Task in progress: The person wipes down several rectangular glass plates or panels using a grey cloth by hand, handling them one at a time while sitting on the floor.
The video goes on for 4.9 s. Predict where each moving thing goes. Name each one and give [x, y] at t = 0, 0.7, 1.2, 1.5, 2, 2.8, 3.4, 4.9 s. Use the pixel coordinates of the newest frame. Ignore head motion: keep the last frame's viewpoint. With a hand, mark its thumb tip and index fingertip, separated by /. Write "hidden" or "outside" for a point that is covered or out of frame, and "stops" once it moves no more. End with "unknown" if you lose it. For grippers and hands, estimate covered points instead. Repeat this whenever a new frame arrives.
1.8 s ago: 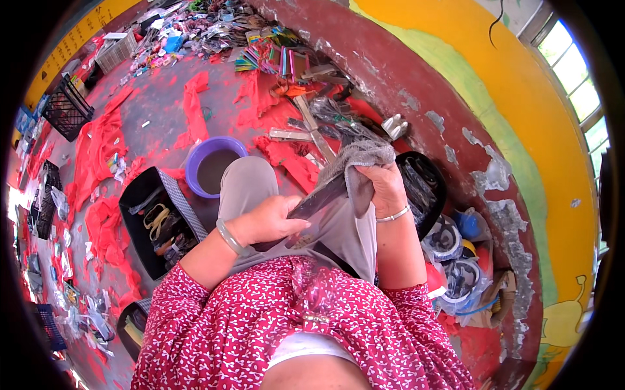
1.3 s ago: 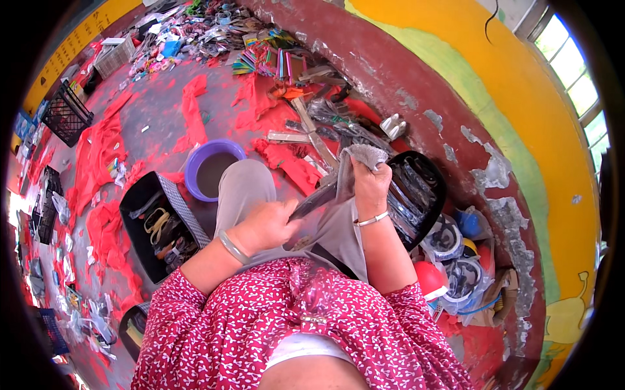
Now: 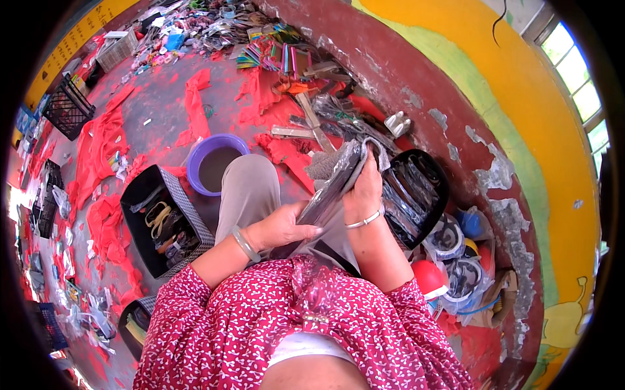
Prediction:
grey cloth: [369, 152] [365, 163] [360, 163] [353, 179] [351, 179] [345, 190] [349, 188] [365, 166]
long dark plate in clear plastic wrap: [328, 191] [326, 173] [316, 155] [329, 166] [306, 196] [303, 197] [306, 194] [312, 181]
left hand: [323, 228]/[322, 222] [313, 206]/[304, 197] [302, 190]/[286, 172] [304, 196]/[294, 175] [320, 189]/[328, 183] [315, 187]/[316, 193] [315, 188]/[316, 194] [313, 192]/[308, 187]
right hand: [374, 144]/[354, 145] [387, 155]/[368, 142] [381, 159]/[371, 145] [358, 160]/[366, 151] [340, 169]/[348, 158] [348, 169]/[354, 162] [364, 165]/[360, 157] [382, 158]/[366, 148]

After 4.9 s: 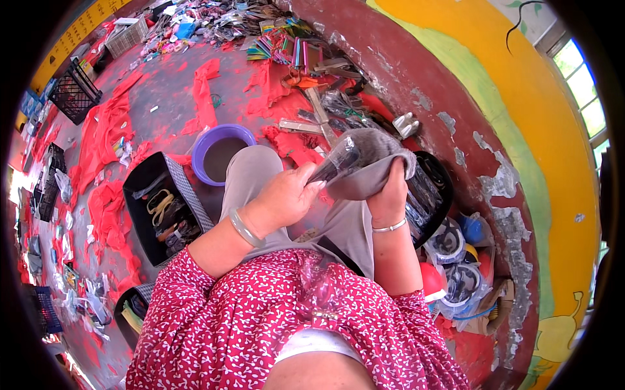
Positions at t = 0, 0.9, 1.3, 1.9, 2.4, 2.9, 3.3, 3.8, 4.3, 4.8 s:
grey cloth: [373, 164] [374, 170] [369, 158] [367, 162] [367, 161] [384, 154] [351, 151] [355, 153] [378, 144] [357, 166]
long dark plate in clear plastic wrap: [320, 175] [302, 187] [299, 199] [298, 205] [300, 208] [301, 172] [322, 175] [326, 181] [361, 172] [374, 146]
left hand: [321, 187]/[316, 182] [311, 173]/[314, 178] [316, 174]/[323, 185] [321, 175]/[328, 186] [326, 177]/[329, 188] [311, 168]/[311, 173] [327, 183]/[327, 185] [337, 185]/[333, 172] [326, 203]/[326, 202] [328, 199]/[333, 194]
right hand: [391, 157]/[375, 145] [396, 163]/[379, 150] [365, 167]/[357, 137] [359, 174]/[365, 147] [375, 157]/[379, 143] [427, 150]/[402, 133] [348, 151]/[355, 136] [361, 152]/[359, 137] [409, 138]/[406, 127] [347, 163]/[355, 150]

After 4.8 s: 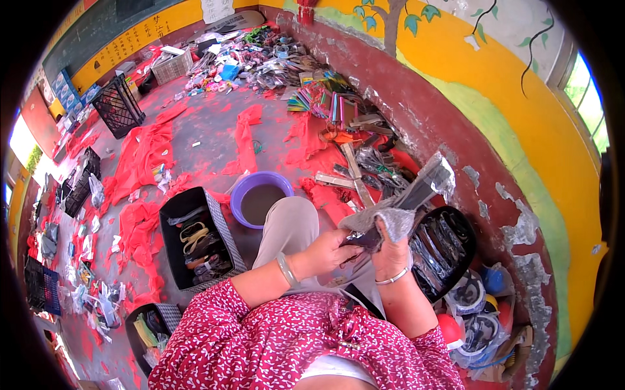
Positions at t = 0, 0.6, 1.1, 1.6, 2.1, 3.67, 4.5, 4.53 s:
grey cloth: [387, 222] [384, 223] [345, 240] [345, 242] [369, 231] [383, 226] [375, 235] [373, 235]
long dark plate in clear plastic wrap: [402, 205] [415, 200] [336, 191] [316, 192] [276, 179] [323, 184] [357, 213] [354, 214]
left hand: [360, 249]/[364, 246] [349, 225]/[349, 212] [341, 171]/[351, 183] [308, 162]/[316, 174] [256, 157]/[262, 159] [341, 217]/[342, 198] [354, 219]/[358, 202] [350, 208]/[354, 197]
right hand: [379, 219]/[386, 208] [383, 221]/[385, 207] [339, 234]/[335, 214] [338, 234]/[335, 224] [387, 236]/[376, 214] [394, 225]/[380, 205] [366, 227]/[365, 215] [363, 228]/[363, 216]

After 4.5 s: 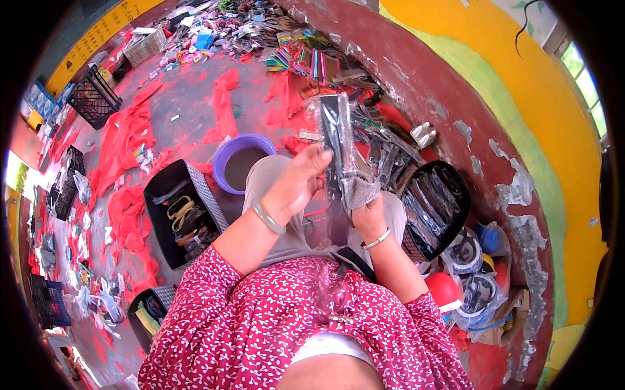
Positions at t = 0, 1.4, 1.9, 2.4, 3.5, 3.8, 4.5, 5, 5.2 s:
grey cloth: [360, 190] [395, 169] [402, 163] [406, 170] [365, 190] [364, 193] [382, 189] [398, 182] [367, 176]
long dark plate in clear plastic wrap: [337, 168] [344, 192] [347, 192] [331, 181] [332, 192] [331, 193] [332, 199] [319, 192] [327, 191]
left hand: [331, 161]/[336, 149] [357, 191]/[362, 187] [363, 193]/[368, 189] [330, 188]/[332, 181] [325, 205]/[328, 196] [325, 210]/[331, 200] [323, 206]/[328, 197] [327, 195]/[336, 188] [336, 199]/[338, 194]
right hand: [349, 183]/[348, 170] [393, 162]/[392, 151] [396, 153]/[391, 148] [420, 161]/[413, 147] [354, 196]/[354, 184] [353, 200]/[352, 186] [409, 181]/[397, 171] [397, 172]/[381, 149] [366, 173]/[362, 156]

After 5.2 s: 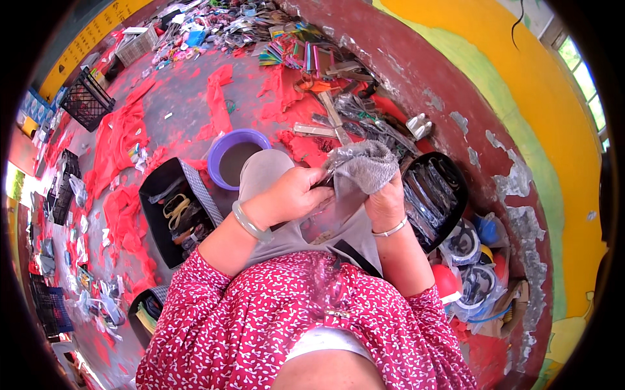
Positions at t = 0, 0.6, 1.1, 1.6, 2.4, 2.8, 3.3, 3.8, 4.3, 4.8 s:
grey cloth: [363, 170] [367, 175] [362, 170] [364, 176] [377, 173] [395, 176] [325, 176] [321, 188] [338, 187] [311, 187]
long dark plate in clear plastic wrap: [322, 185] [327, 191] [311, 188] [312, 196] [319, 181] [289, 160] [321, 136] [304, 154] [281, 153] [274, 130]
left hand: [331, 193]/[334, 188] [331, 204]/[324, 201] [323, 175]/[329, 176] [328, 187]/[335, 184] [308, 188]/[315, 189] [285, 161]/[295, 160] [309, 151]/[316, 149] [311, 140]/[316, 143] [277, 118]/[283, 128] [265, 99]/[274, 108]
right hand: [362, 167]/[358, 149] [381, 155]/[379, 148] [361, 160]/[357, 138] [359, 176]/[352, 168] [384, 158]/[379, 153] [429, 159]/[411, 146] [312, 167]/[315, 149] [315, 176]/[311, 162] [334, 174]/[329, 164] [307, 177]/[301, 168]

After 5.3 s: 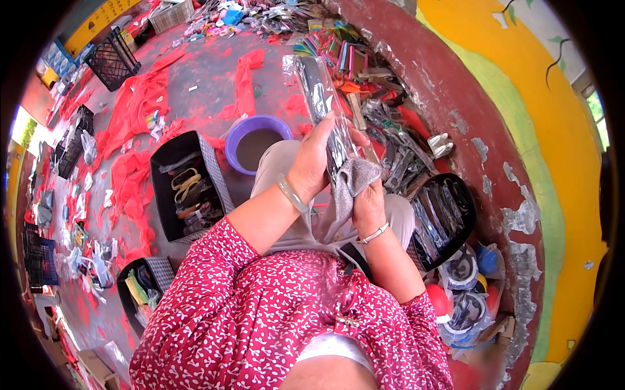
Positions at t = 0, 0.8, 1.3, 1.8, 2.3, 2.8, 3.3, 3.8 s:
grey cloth: [350, 187] [378, 183] [371, 180] [371, 186] [385, 179] [388, 180] [380, 187] [385, 173]
long dark plate in clear plastic wrap: [330, 132] [302, 120] [334, 120] [340, 129] [349, 141] [375, 159] [360, 177] [351, 192]
left hand: [330, 114]/[351, 126] [297, 101]/[303, 108] [351, 141]/[351, 133] [355, 156]/[357, 144] [348, 171]/[355, 153] [372, 209]/[379, 184] [360, 153]/[366, 145] [363, 174]/[368, 164]
right hand: [356, 165]/[348, 157] [373, 191]/[370, 168] [371, 174]/[374, 163] [380, 171]/[381, 162] [392, 167]/[372, 150] [388, 168]/[387, 162] [378, 173]/[376, 166] [398, 173]/[391, 151]

